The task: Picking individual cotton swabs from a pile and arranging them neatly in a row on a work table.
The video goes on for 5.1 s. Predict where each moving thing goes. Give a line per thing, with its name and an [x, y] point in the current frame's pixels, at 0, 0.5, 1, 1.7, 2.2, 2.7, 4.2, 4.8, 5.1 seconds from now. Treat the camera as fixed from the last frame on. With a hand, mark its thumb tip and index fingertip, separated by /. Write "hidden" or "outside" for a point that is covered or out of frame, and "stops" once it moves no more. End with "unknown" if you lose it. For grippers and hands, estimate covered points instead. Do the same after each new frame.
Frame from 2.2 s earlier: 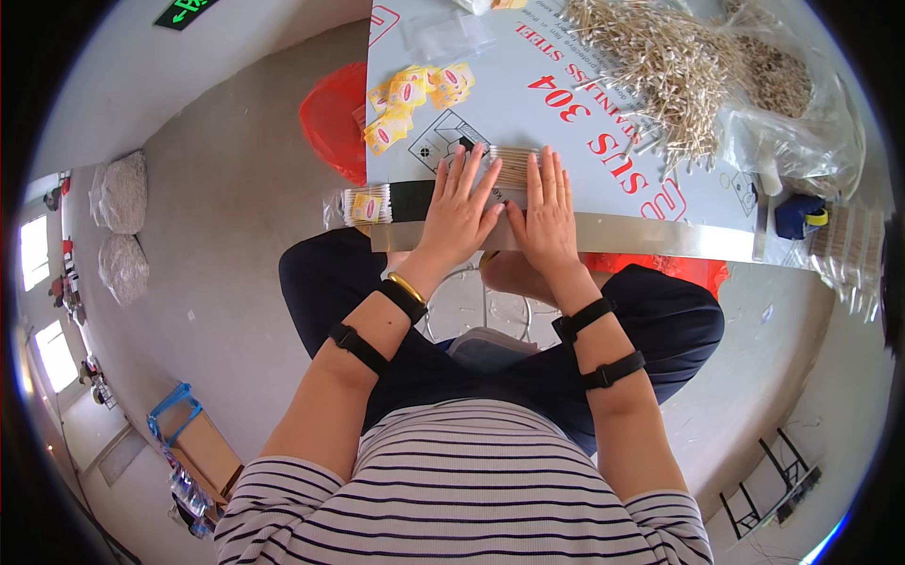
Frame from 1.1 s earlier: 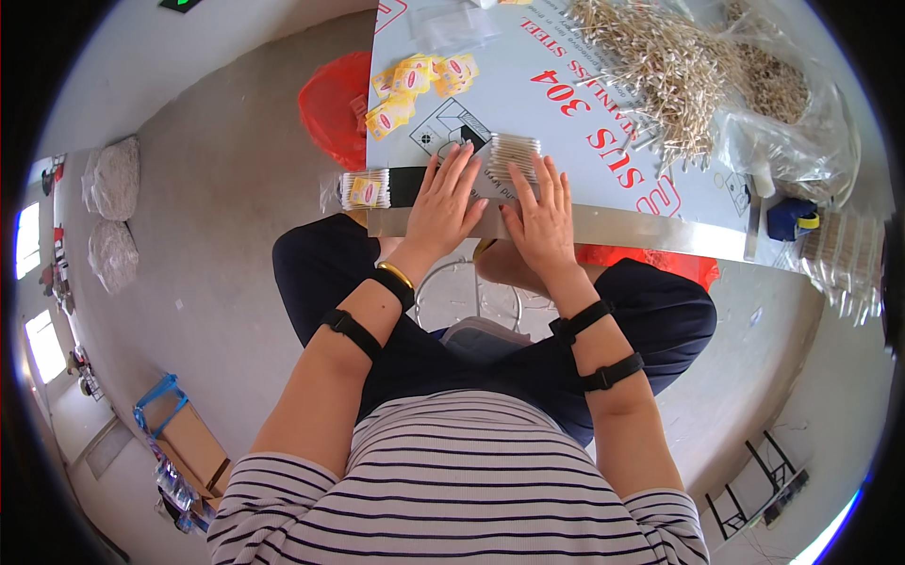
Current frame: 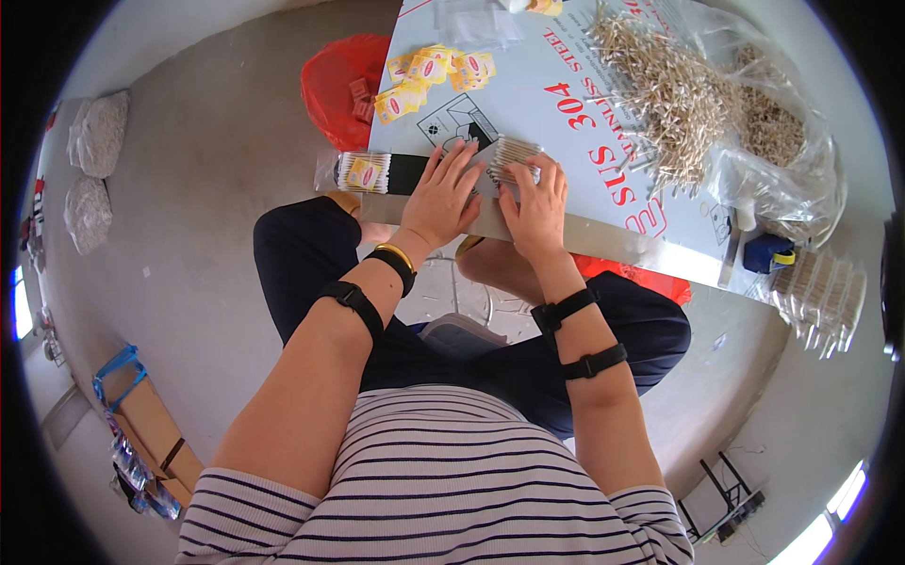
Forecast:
neat row of cotton swabs: [515, 161] [517, 161] [517, 161] [518, 163] [518, 162] [517, 162] [511, 169] [512, 168] [472, 173]
right hand: [504, 190]/[510, 169] [509, 188]/[511, 169] [514, 180]/[514, 165] [538, 168]/[528, 153] [537, 167]/[522, 152] [535, 161]/[521, 148] [497, 189]/[526, 146] [489, 189]/[523, 144] [454, 197]/[490, 147]

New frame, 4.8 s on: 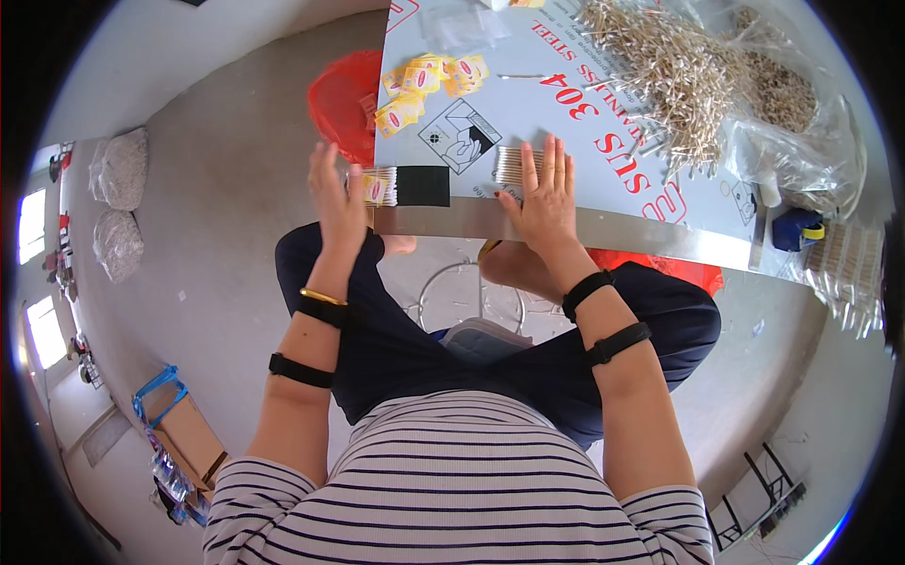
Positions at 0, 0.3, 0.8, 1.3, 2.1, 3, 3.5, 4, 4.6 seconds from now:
neat row of cotton swabs: [519, 167] [479, 176] [419, 183] [407, 185] hidden hidden hidden hidden hidden
clear swab packet with yellow label: [372, 186] [374, 187] [385, 185] [391, 186] [394, 177] [299, 201] [374, 319] [403, 393] [412, 411]
left hand: [360, 167]/[335, 144] [344, 161]/[346, 163] [352, 158]/[372, 170] [356, 161]/[367, 176] [387, 175]/[388, 171] [269, 226]/[316, 173] [355, 352]/[319, 295] [393, 416]/[398, 417] [436, 444]/[440, 435]
right hand: [499, 191]/[526, 142] [465, 203]/[493, 149] [387, 215]/[409, 160] [410, 211]/[434, 159] [409, 199]/[418, 160] [307, 233]/[309, 217] [374, 362]/[349, 352] [429, 455]/[388, 489] [400, 482]/[361, 496]

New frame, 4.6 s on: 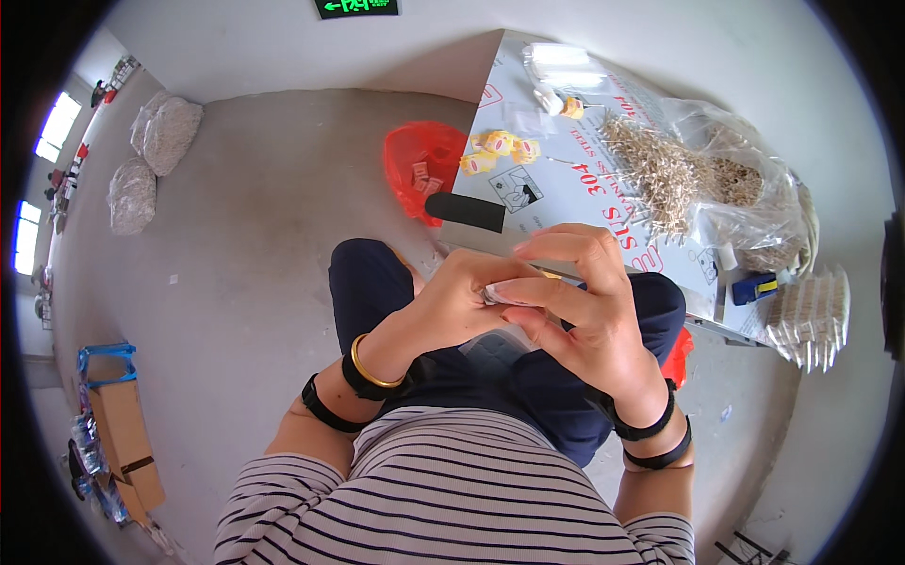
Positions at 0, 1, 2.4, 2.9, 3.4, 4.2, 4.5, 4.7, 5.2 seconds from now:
clear swab packet with yellow label: [509, 292] [519, 274] [521, 246] [525, 245] [523, 246] [520, 244] [520, 244] [531, 220] [553, 246]
left hand: [530, 311]/[543, 288] [539, 308]/[545, 286] [522, 237]/[515, 240] [527, 235]/[514, 233] [523, 237]/[511, 236] [516, 230]/[512, 233] [515, 230]/[511, 234] [517, 213]/[513, 217] [568, 262]/[576, 242]
right hand: [513, 317]/[505, 287] [547, 294]/[543, 273] [539, 244]/[537, 244] [540, 244]/[540, 247] [536, 247]/[539, 249] [537, 245]/[537, 248] [538, 241]/[538, 246] [549, 229]/[546, 231] [567, 277]/[572, 269]

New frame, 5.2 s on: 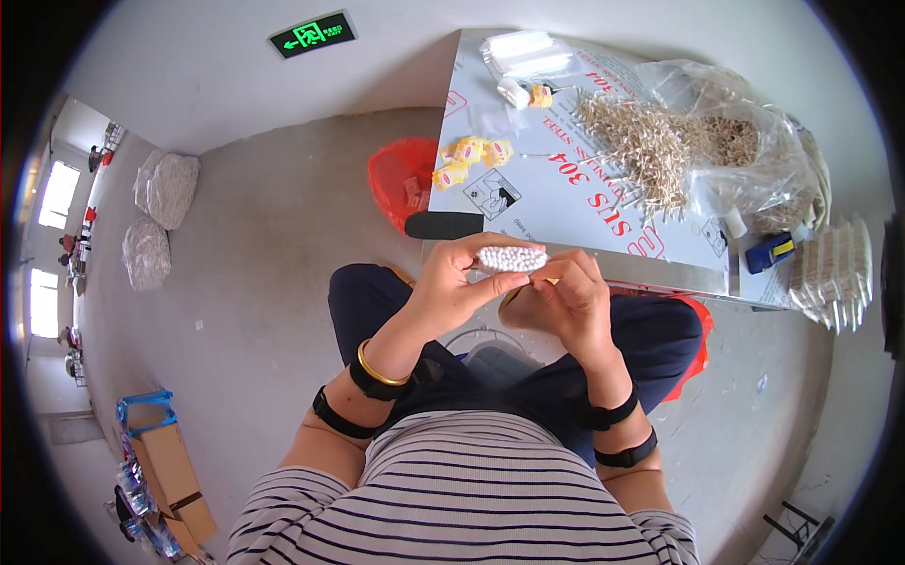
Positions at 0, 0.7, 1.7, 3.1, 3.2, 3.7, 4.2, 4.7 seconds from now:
clear swab packet with yellow label: [511, 260] [521, 351] [514, 361] [496, 305] [507, 301] [501, 290] [455, 270] hidden
left hand: [524, 277]/[532, 253] [527, 355]/[551, 323] [513, 379]/[519, 343] [500, 328]/[489, 273] [487, 309]/[465, 238] [488, 316]/[487, 285] [433, 283]/[445, 280] [389, 187]/[396, 194]
right hand: [536, 288]/[536, 280] [537, 322]/[548, 315] [515, 350]/[508, 315] [513, 327]/[520, 292] [521, 318]/[546, 270] [537, 279]/[542, 275] [524, 271]/[521, 265] [528, 274]/[524, 272]

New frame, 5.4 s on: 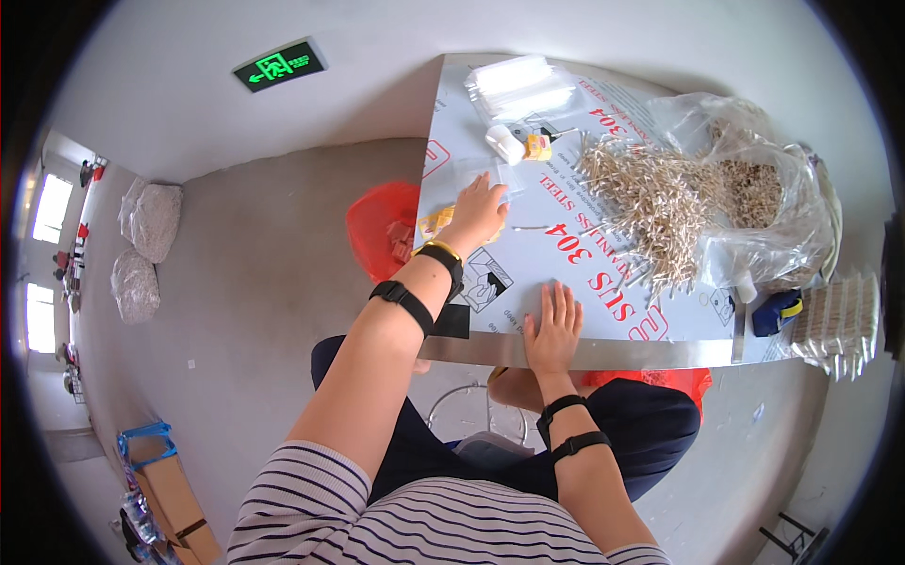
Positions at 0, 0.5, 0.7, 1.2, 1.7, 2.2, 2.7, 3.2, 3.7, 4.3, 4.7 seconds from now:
empty clear plastic bag: [484, 181] [482, 180] [442, 253] [442, 398] [439, 482] [416, 454] [424, 472] [441, 491] [428, 460] [434, 467] [413, 440]
left hand: [506, 205]/[500, 182] [471, 188]/[460, 159] [437, 254]/[417, 223] [449, 394]/[443, 371] [443, 448]/[446, 440] [430, 437]/[433, 425] [450, 461]/[443, 457] [445, 465]/[415, 434] [409, 444]/[376, 411] [450, 473]/[448, 437] [434, 446]/[427, 408]
right hand: [530, 316]/[548, 287] [530, 314]/[548, 285] [534, 300]/[548, 277] [465, 381]/[472, 379] [454, 456]/[454, 449] [425, 460]/[444, 453] [447, 473]/[456, 465] [461, 470]/[459, 469] [474, 448]/[473, 452] [467, 442]/[466, 446] [457, 427]/[460, 427]

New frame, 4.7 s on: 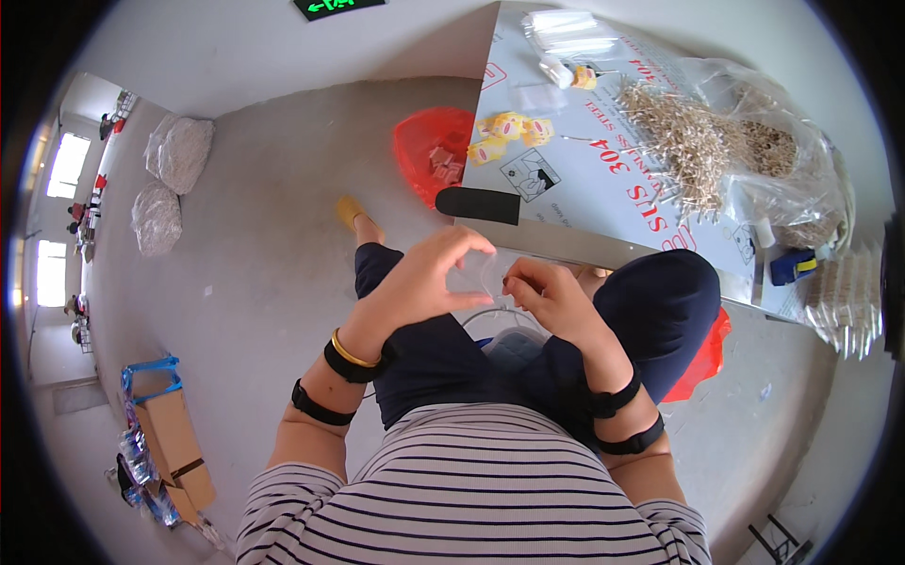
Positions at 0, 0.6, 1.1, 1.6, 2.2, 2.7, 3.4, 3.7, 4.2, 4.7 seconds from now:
empty clear plastic bag: [474, 277] [429, 205] [454, 201] stops
loose handful of cotton swabs: hidden hidden hidden hidden hidden [672, 187] [620, 157] stops
left hand: [487, 303]/[486, 255] [437, 221]/[433, 194] [460, 223]/[468, 189] [543, 211]/[543, 191] [577, 218]/[583, 187] [568, 218]/[575, 186] [571, 222]/[580, 186] [598, 241]/[608, 193] [609, 200]/[620, 156] [616, 162]/[616, 143]
right hand: [510, 287]/[511, 293] [516, 275]/[517, 276] [512, 275]/[514, 277] [536, 278]/[540, 278] [702, 239]/[702, 214] [669, 197]/[666, 188] [664, 233]/[676, 211] [669, 252]/[667, 245] [644, 199]/[644, 195] [640, 167]/[644, 163]

